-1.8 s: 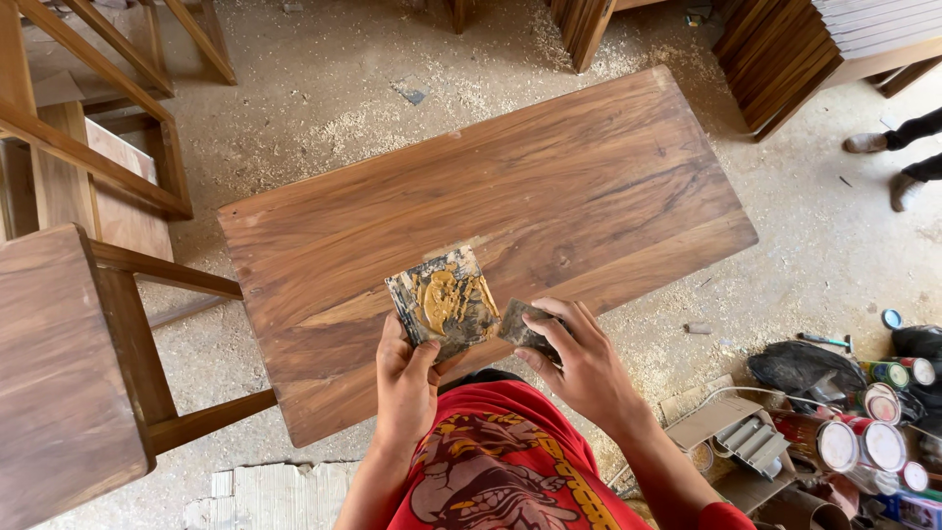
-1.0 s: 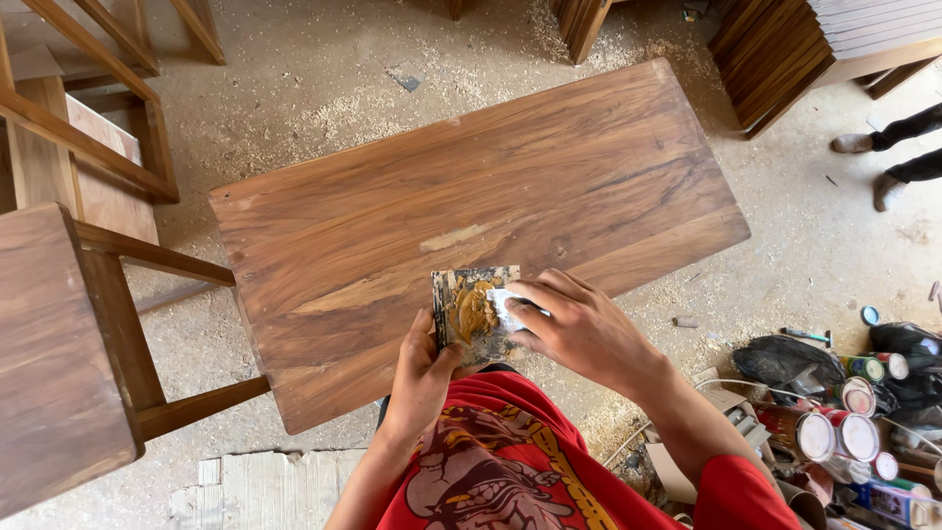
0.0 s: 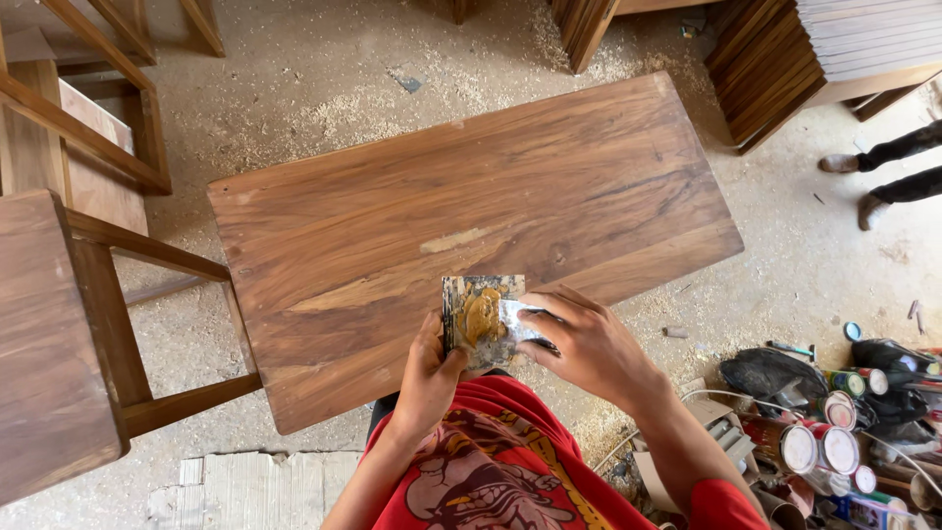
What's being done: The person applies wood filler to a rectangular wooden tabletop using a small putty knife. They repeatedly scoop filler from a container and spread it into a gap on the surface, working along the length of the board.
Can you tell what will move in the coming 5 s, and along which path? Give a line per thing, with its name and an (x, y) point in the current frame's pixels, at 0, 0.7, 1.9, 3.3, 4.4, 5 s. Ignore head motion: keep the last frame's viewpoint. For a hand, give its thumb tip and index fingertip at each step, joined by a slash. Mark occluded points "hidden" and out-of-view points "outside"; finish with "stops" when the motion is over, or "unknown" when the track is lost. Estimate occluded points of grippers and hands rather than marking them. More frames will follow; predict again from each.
small putty knife: (524, 319) (546, 325) (549, 304) (516, 318) (505, 329) (509, 327)
right hand: (518, 351)/(523, 323) (545, 322)/(541, 326) (553, 341)/(546, 301) (524, 349)/(517, 317) (500, 355)/(495, 329) (500, 355)/(496, 327)

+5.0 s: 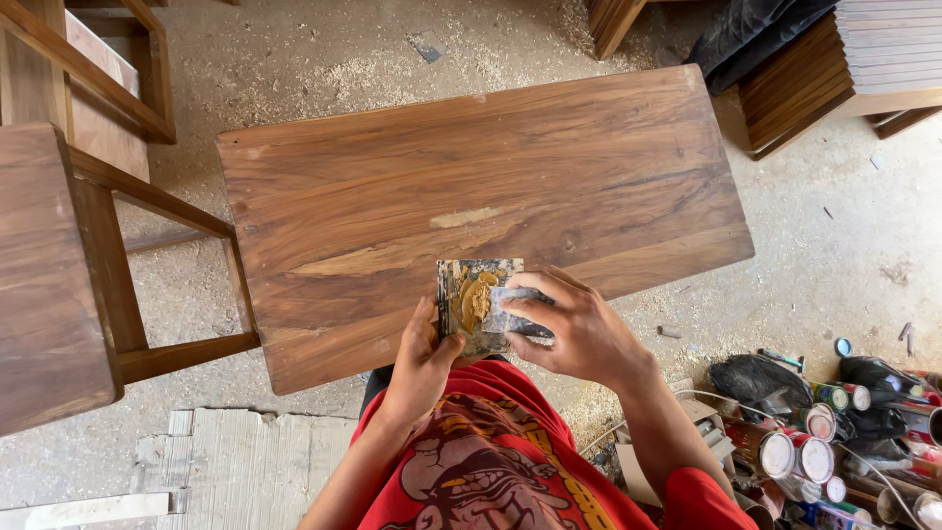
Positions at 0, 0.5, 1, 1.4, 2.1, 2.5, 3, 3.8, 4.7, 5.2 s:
square palette with wood filler: (480, 305) (477, 303) (474, 308) (457, 314) (456, 327) (448, 325) (415, 326) (379, 302) (355, 304) (355, 305)
small putty knife: (517, 311) (516, 315) (510, 319) (530, 323) (529, 339) (544, 329) (498, 351) (511, 307) (517, 217) (516, 223)
left hand: (465, 334)/(467, 294) (460, 333)/(461, 290) (458, 337)/(458, 295) (440, 338)/(442, 303) (430, 354)/(435, 314) (425, 350)/(430, 308) (395, 353)/(397, 313) (367, 327)/(365, 294) (350, 324)/(340, 301) (351, 323)/(342, 303)
right hand: (505, 337)/(504, 309) (508, 342)/(501, 311) (500, 349)/(495, 320) (522, 338)/(520, 327) (527, 314)/(526, 339) (557, 310)/(541, 324) (515, 342)/(489, 346) (531, 297)/(506, 295) (508, 223)/(518, 213) (510, 229)/(520, 223)

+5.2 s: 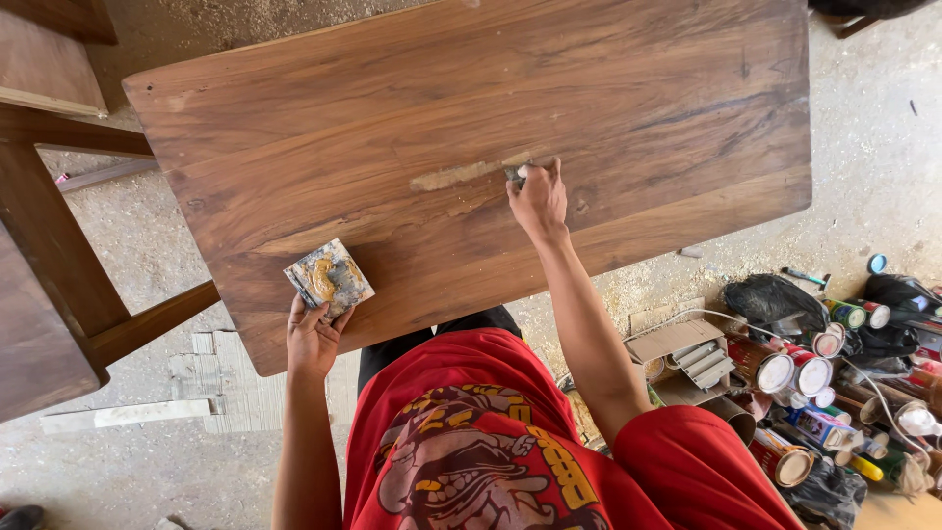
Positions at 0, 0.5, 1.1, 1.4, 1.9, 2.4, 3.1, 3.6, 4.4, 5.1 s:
small putty knife: (517, 174) (532, 177) (535, 158) (539, 161) (534, 154) (528, 159) (514, 161) (508, 167) (511, 162) (498, 158)
right hand: (509, 182)/(522, 173) (523, 179)/(535, 173) (526, 163)/(538, 157) (529, 166)/(541, 161) (527, 158)/(539, 153) (519, 164)/(532, 158) (508, 166)/(520, 163) (500, 172)/(515, 165) (501, 167)/(516, 160) (489, 162)/(506, 158)

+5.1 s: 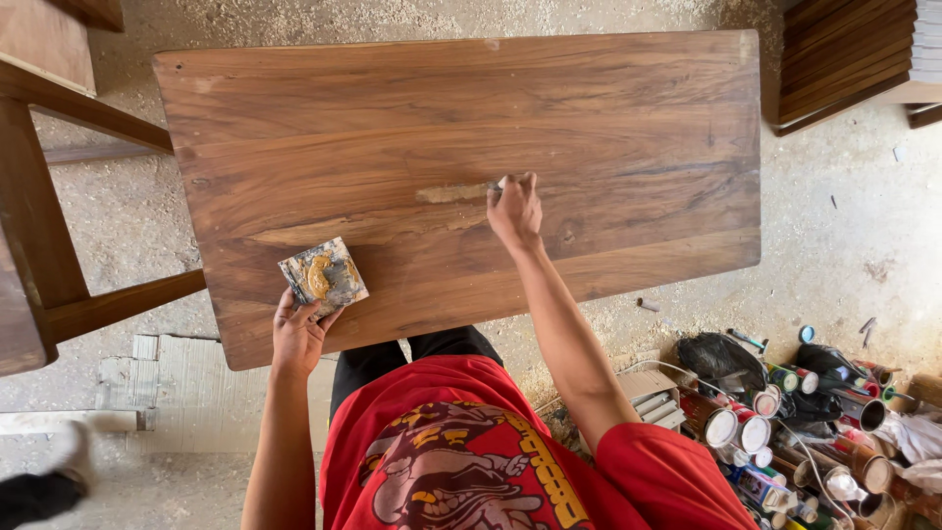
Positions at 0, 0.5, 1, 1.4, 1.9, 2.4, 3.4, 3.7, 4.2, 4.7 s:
square palette with wood filler: (324, 277) (341, 273) (327, 274) (317, 274) (311, 273) (312, 274) (313, 277) (318, 273) (314, 281) (291, 287)
small putty knife: (499, 187) (496, 187) (493, 187) (490, 187) (481, 193) (477, 192) (527, 236) (582, 187) (596, 176) (413, 349)
left hand: (317, 299)/(307, 276) (371, 254)/(363, 227) (385, 233)/(376, 207) (312, 296)/(306, 270) (302, 294)/(295, 272) (303, 294)/(298, 271) (306, 298)/(298, 274) (309, 296)/(302, 272) (312, 305)/(301, 284) (295, 309)/(280, 287)
right hand: (490, 189)/(505, 188) (509, 178)/(514, 177) (516, 198)/(530, 187) (484, 180)/(491, 183) (473, 191)/(484, 190) (472, 187)/(483, 188) (513, 240)/(522, 236) (577, 168)/(577, 159) (597, 184)/(598, 170) (418, 367)/(405, 345)

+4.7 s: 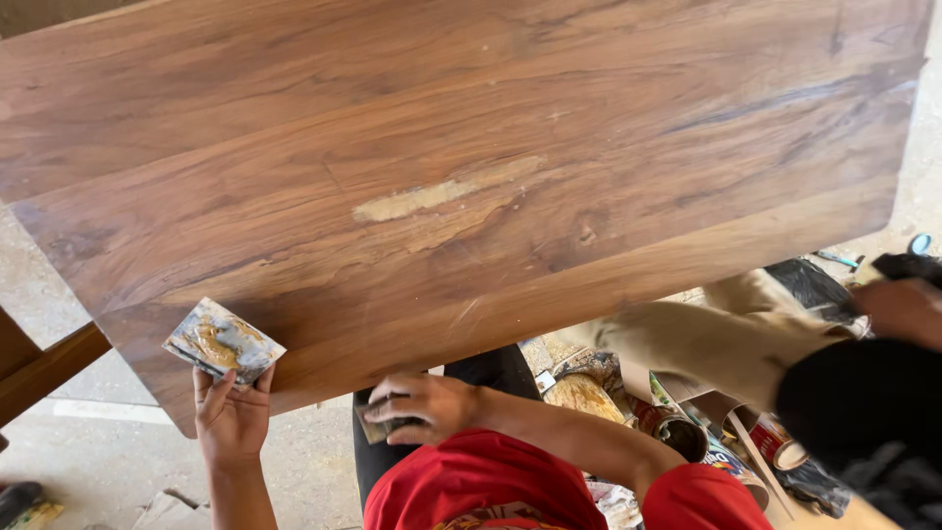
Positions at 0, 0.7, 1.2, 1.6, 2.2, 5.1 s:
square palette with wood filler: (224, 343) (229, 341) (228, 337) (238, 321) (214, 440) hidden
small putty knife: (380, 423) (410, 377) (360, 423) (468, 329) hidden hidden
left hand: (233, 372)/(210, 344) (235, 369)/(215, 338) (237, 364)/(213, 322) (236, 351)/(205, 322) (218, 459)/(184, 432) unknown
right hand: (388, 447)/(367, 421) (418, 399)/(414, 383) (360, 441)/(355, 417) (481, 317)/(461, 310) (179, 358)/(174, 361) unknown

